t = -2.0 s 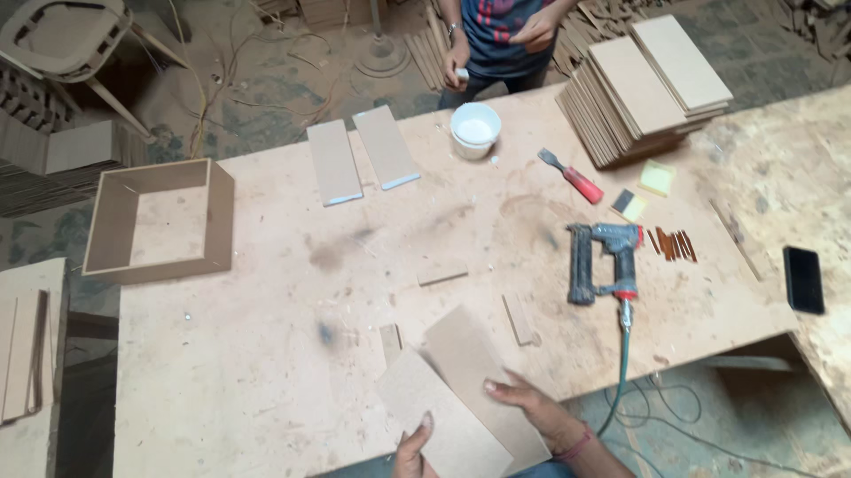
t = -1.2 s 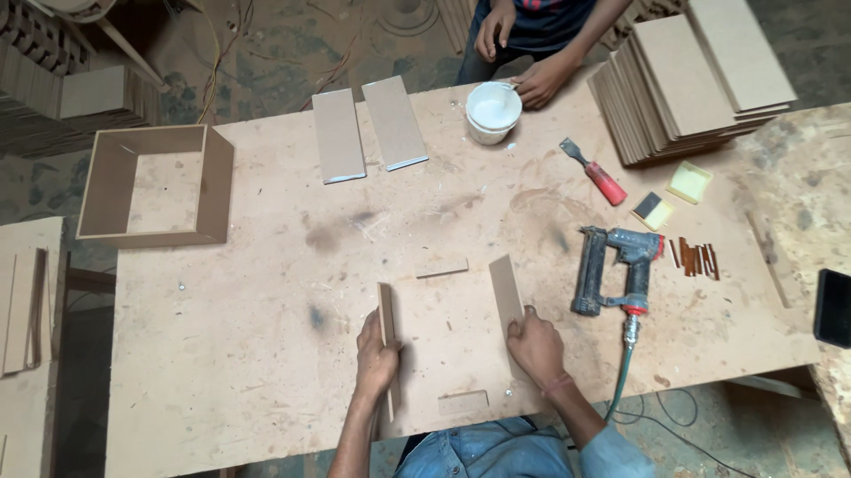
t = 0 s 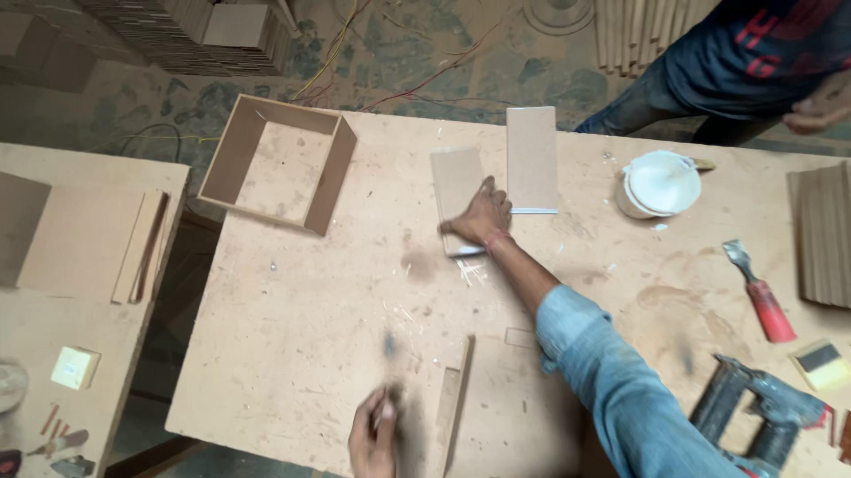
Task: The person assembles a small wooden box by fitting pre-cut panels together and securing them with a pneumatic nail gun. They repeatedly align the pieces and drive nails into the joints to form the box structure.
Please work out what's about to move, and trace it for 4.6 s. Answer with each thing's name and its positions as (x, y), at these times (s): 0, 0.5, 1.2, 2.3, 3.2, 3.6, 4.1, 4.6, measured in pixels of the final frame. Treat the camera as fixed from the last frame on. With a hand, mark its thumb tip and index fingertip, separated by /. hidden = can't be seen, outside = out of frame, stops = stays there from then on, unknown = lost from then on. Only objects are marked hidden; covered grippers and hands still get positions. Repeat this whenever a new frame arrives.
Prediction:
plain MDF side panel: (459, 402) (443, 409) (440, 408) (444, 429) (440, 438) (447, 448) (447, 463) (434, 442)
plain MDF side panel: hidden (578, 448) (578, 448) (583, 465) (576, 453) (580, 457) (579, 457) (572, 423)
MDF panel with glued ends: (460, 199) (506, 310) (505, 343) (525, 359) (524, 363) (526, 365) (524, 370) (514, 358)
left hand: (385, 402)/(377, 389) (454, 373)/(428, 329) (451, 370)/(454, 322) (456, 362)/(458, 328) (452, 365)/(457, 327) (451, 365)/(460, 328) (448, 366)/(458, 326) (446, 352)/(428, 321)
right hand: (444, 233)/(495, 181) (541, 322)/(536, 319) (544, 360)/(536, 353) (586, 412)/(600, 367) (587, 406)/(595, 362) (582, 404)/(593, 362) (586, 403)/(588, 359) (576, 361)/(615, 330)

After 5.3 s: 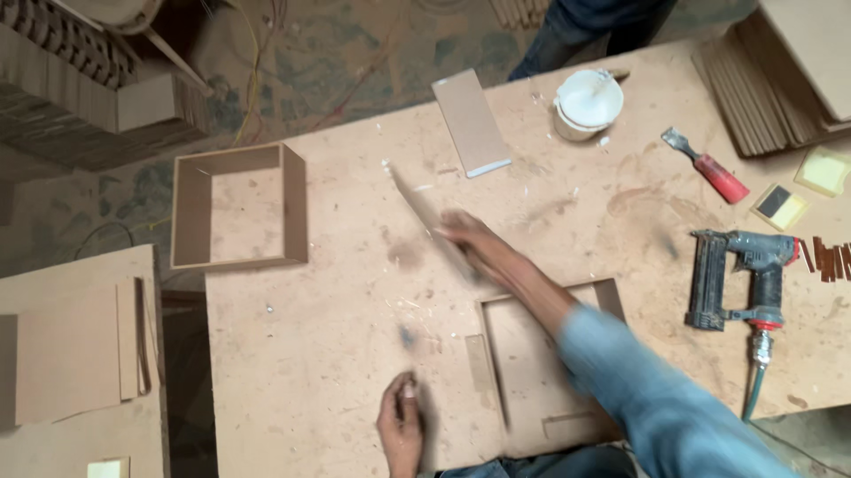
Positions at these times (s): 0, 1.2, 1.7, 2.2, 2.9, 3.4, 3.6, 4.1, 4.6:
MDF panel with glued ends: (436, 226) (540, 404) (543, 402) (543, 395) (580, 442) (592, 468) (595, 464) (601, 466) (616, 466)
grey and red pneumatic nail gun: (742, 275) (742, 275) (742, 275) (742, 275) (742, 275) (742, 275) (742, 275) (742, 275) (737, 293)
left hand: (408, 391)/(404, 374) (450, 414)/(477, 376) (458, 414)/(468, 384) (469, 404)/(471, 386) (538, 442)/(540, 409) (649, 449)/(642, 398) (643, 447)/(641, 400) (643, 447)/(647, 402) (645, 445)/(649, 401)
right hand: (437, 232)/(444, 209) (537, 407)/(535, 404) (542, 403)/(541, 408) (528, 392)/(523, 405) (628, 431)/(621, 432) (630, 442)/(634, 436) (629, 430)/(632, 427) (633, 433)/(627, 426) (746, 306)/(790, 297)

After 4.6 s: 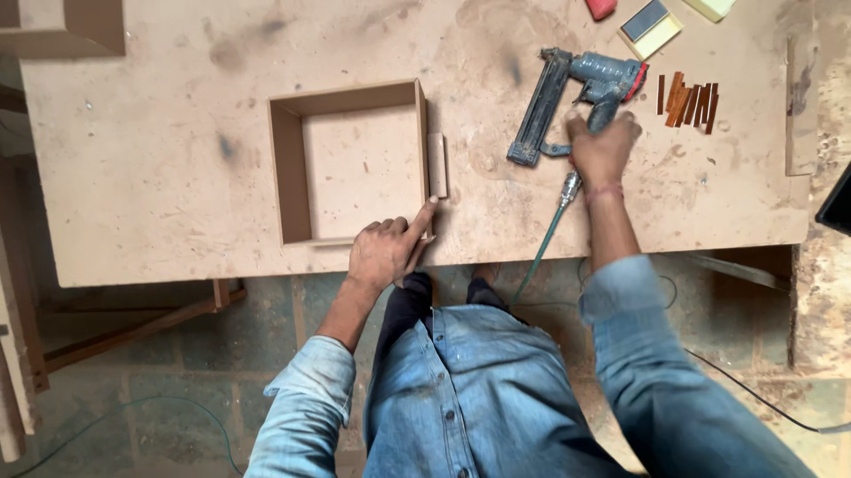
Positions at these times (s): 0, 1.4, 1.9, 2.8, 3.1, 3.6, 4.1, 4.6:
grey and red pneumatic nail gun: (578, 102) (488, 256) (489, 260) (500, 249) (495, 237) (463, 265) stops
left hand: (429, 241)/(432, 199) (430, 237)/(436, 194) (433, 238)/(434, 195) (420, 219)/(430, 201) (406, 251)/(414, 237) (430, 269)/(421, 266) (427, 267)/(421, 261) (422, 269)/(414, 261)
right hand: (585, 118)/(633, 106) (498, 271)/(493, 259) (500, 274)/(492, 259) (512, 260)/(505, 250) (490, 262)/(494, 218) (452, 317)/(453, 266) stops

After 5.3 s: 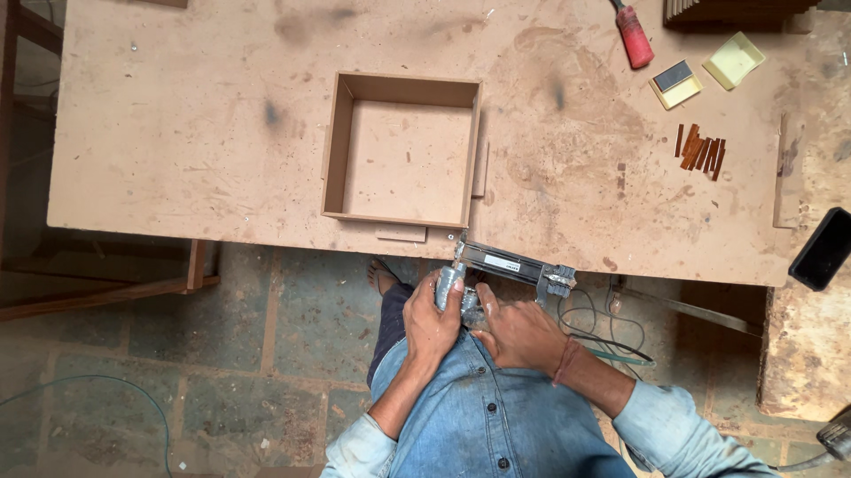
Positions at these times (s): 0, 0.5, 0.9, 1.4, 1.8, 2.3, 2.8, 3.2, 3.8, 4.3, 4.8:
grey and red pneumatic nail gun: (492, 281) (529, 264) (558, 251) (592, 236) (564, 193) (550, 191) (561, 178) (568, 178) (574, 178) (559, 99) (550, 86)

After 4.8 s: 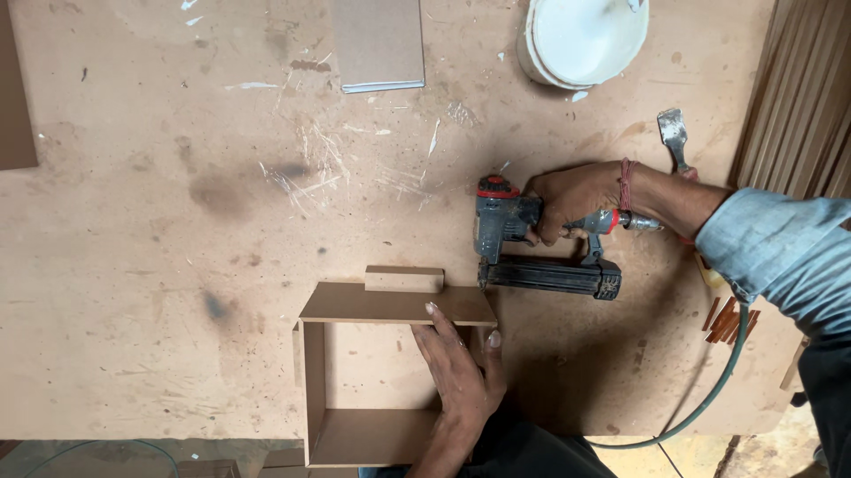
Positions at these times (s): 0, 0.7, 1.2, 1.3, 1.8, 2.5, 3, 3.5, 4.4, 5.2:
grey and red pneumatic nail gun: (543, 239) (547, 248) (566, 266) (567, 266) (556, 247) (550, 298) (511, 239) (348, 218) (343, 224) (349, 229)
left hand: (496, 338)/(431, 311) (494, 342)/(429, 314) (488, 348)/(432, 315) (486, 349)/(432, 316) (462, 346)/(409, 317) (313, 301)/(308, 270) (283, 288)/(291, 269) (306, 303)/(303, 287) (307, 303)/(301, 286) (308, 303)/(262, 273)
right hand: (551, 244)/(542, 242) (560, 256)/(549, 249) (582, 273)/(571, 267) (580, 276)/(571, 269) (565, 263)/(558, 249) (547, 320)/(563, 312) (510, 260)/(530, 269) (345, 229)/(351, 222) (347, 233)/(344, 229) (357, 242)/(354, 237)

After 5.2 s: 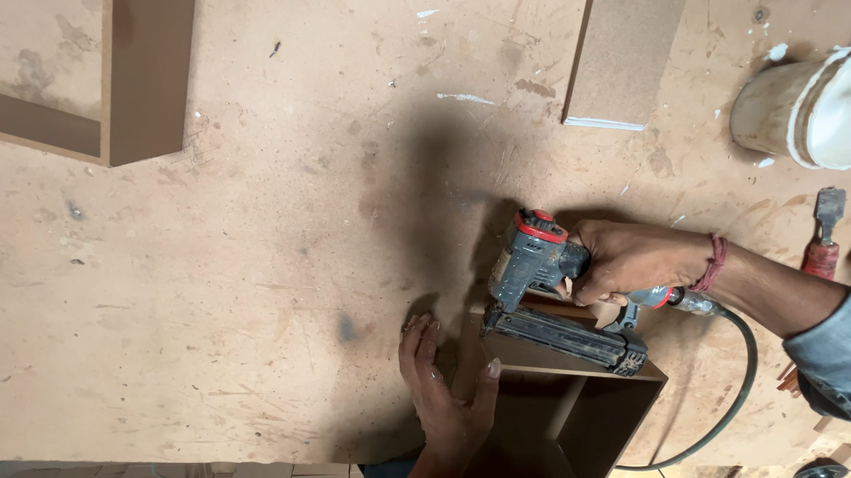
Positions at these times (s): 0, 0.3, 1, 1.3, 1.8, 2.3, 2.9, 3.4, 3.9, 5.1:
grey and red pneumatic nail gun: (569, 289) (581, 300) (610, 307) (578, 306) (397, 371) (409, 347) (410, 353) (409, 368) (419, 383) outside
left hand: (489, 365)/(434, 327) (516, 385)/(424, 328) (445, 351)/(421, 310) (424, 363)/(405, 324) (338, 328)/(358, 306) (358, 302)/(390, 285) (356, 297)/(390, 289) (356, 305)/(387, 303) (364, 320)/(365, 256) (469, 367)/(520, 348)
right hand: (585, 307)/(580, 301) (599, 320)/(592, 311) (634, 346)/(597, 330) (571, 342)/(546, 317) (335, 432)/(406, 365) (352, 391)/(420, 342) (346, 405)/(422, 357) (339, 413)/(426, 366) outside/(450, 419) outside

